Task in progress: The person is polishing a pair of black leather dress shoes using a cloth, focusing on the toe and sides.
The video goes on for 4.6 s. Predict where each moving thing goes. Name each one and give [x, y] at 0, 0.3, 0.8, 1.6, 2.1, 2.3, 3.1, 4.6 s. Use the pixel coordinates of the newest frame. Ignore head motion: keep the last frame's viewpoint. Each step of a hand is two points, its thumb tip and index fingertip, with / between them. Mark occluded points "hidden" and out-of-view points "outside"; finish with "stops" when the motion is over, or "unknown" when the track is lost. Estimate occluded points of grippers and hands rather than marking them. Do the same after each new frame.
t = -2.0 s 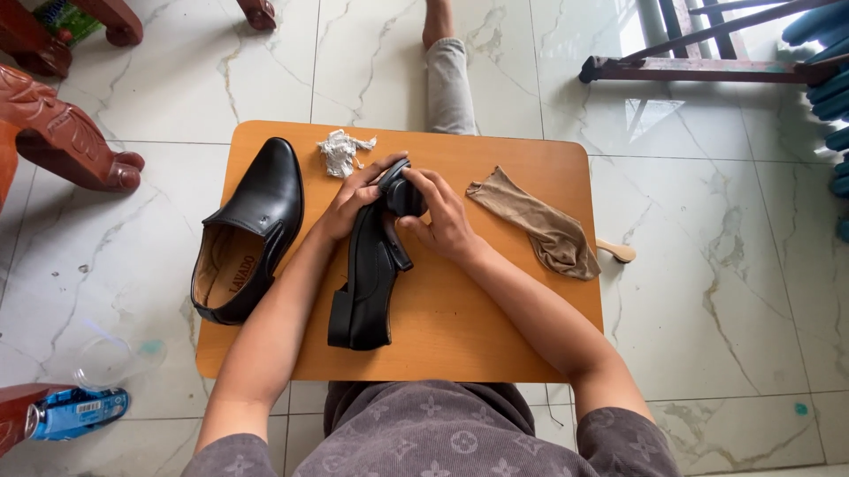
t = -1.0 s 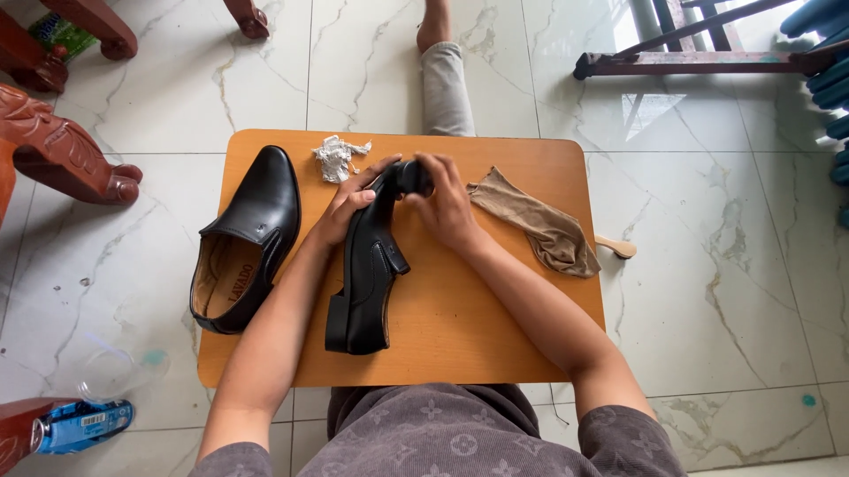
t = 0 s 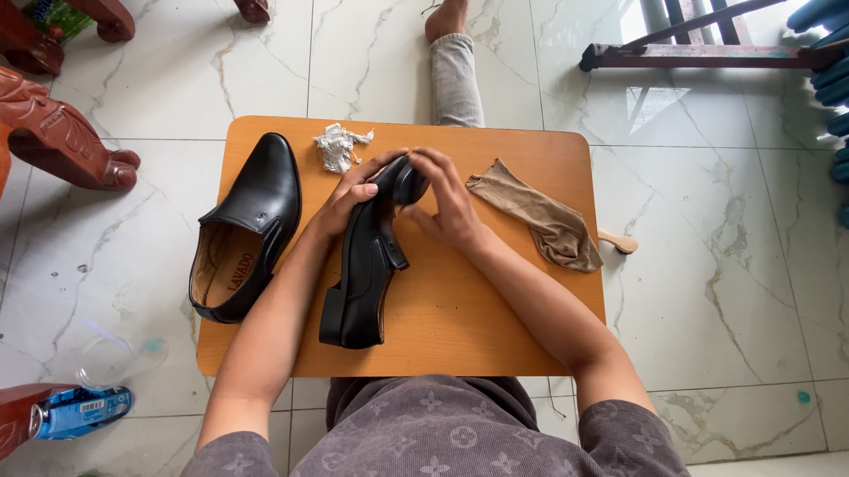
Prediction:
round black shoe polish applicator: [409, 183] [422, 163] [412, 177] [425, 165] [418, 184] [414, 182] [418, 182] [412, 192]
right hand: [399, 207]/[411, 155] [409, 187]/[423, 142] [401, 202]/[415, 153] [417, 180]/[429, 139] [411, 199]/[417, 161] [406, 202]/[416, 159] [404, 199]/[420, 154] [408, 211]/[410, 170]

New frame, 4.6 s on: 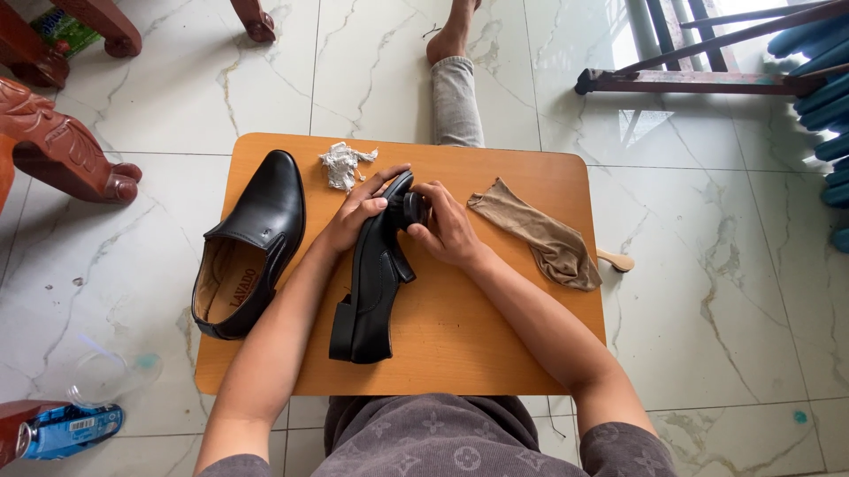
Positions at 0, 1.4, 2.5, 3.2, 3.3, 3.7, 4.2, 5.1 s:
round black shoe polish applicator: [413, 208] [408, 215] [407, 212] [401, 224] [412, 203] stops
right hand: [409, 226]/[411, 186] [399, 239]/[409, 182] [397, 235]/[407, 182] [391, 248]/[396, 199] [398, 231]/[406, 181] [400, 231]/[409, 179] [399, 230]/[410, 179] [401, 227]/[415, 173]

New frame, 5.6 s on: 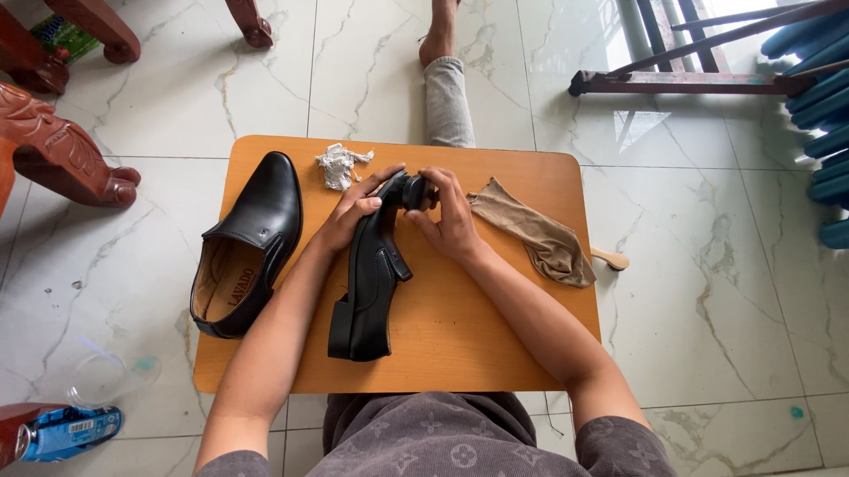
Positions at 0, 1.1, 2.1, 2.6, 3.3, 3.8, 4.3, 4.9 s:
black leather dress shoe: [371, 272] [370, 271] [369, 270] [371, 268] [381, 260] [384, 252] [385, 258] [380, 260]
round black shoe polish applicator: [417, 193] [404, 205] [411, 199] [418, 185] [409, 197] [407, 222] [413, 222] [411, 205]
left hand: [378, 200]/[403, 163] [374, 201]/[398, 164] [375, 200]/[398, 163] [376, 199]/[399, 162] [372, 196]/[387, 160] [371, 200]/[387, 156] [378, 206]/[396, 161] [373, 206]/[397, 162]
right hand: [405, 212]/[422, 168] [391, 229]/[408, 178] [399, 217]/[416, 173] [412, 198]/[426, 165] [404, 213]/[415, 174] [404, 240]/[402, 192] [413, 231]/[407, 197] [403, 225]/[412, 179]

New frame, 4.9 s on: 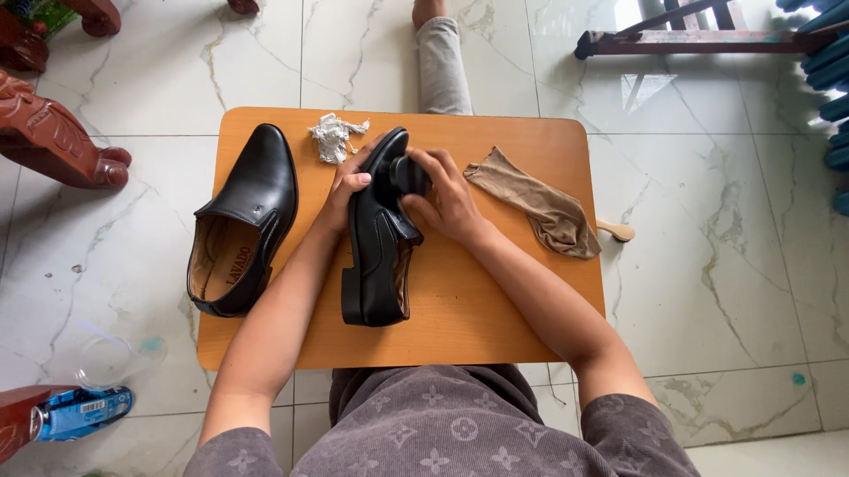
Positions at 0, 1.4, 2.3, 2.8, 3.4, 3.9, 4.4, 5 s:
round black shoe polish applicator: [409, 175] [426, 147] [425, 150] [427, 150] [415, 157] [405, 195] [402, 190] [406, 196]
left hand: [368, 176]/[393, 129] [370, 174]/[399, 124] [368, 177]/[400, 129] [370, 175]/[401, 131] [367, 172]/[398, 133] [363, 173]/[394, 128] [355, 171]/[387, 127] [350, 170]/[389, 128]
right hand: [401, 196]/[409, 146] [412, 170]/[427, 125] [409, 173]/[429, 127] [412, 173]/[429, 129] [407, 181]/[416, 136] [410, 215]/[404, 172] [401, 210]/[403, 177] [403, 221]/[406, 179]

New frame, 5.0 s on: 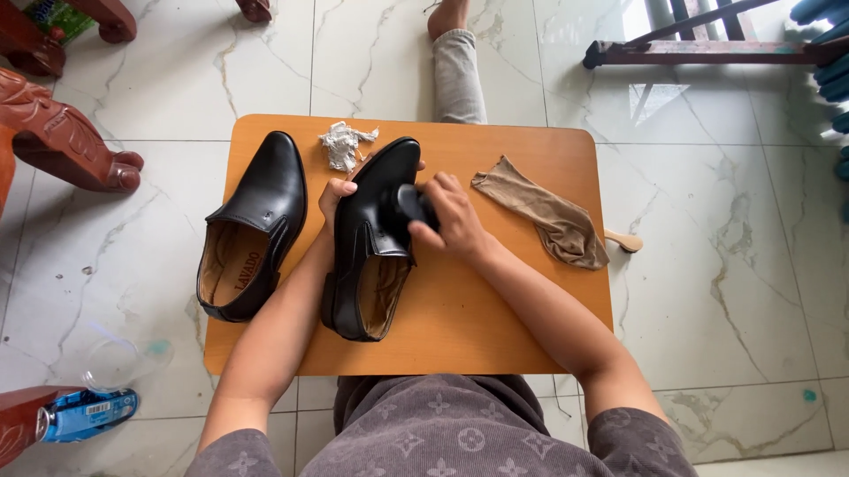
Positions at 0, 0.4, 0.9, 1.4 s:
black leather dress shoe: [371, 241] [379, 240] [383, 239] [389, 236]
round black shoe polish applicator: [414, 207] [423, 185] [416, 205] [441, 167]
left hand: [360, 181]/[398, 141] [359, 185]/[389, 149] [385, 193]/[406, 143] [381, 198]/[405, 149]
right hand: [411, 230]/[414, 190] [413, 209]/[424, 175] [411, 218]/[424, 180] [427, 185]/[441, 161]

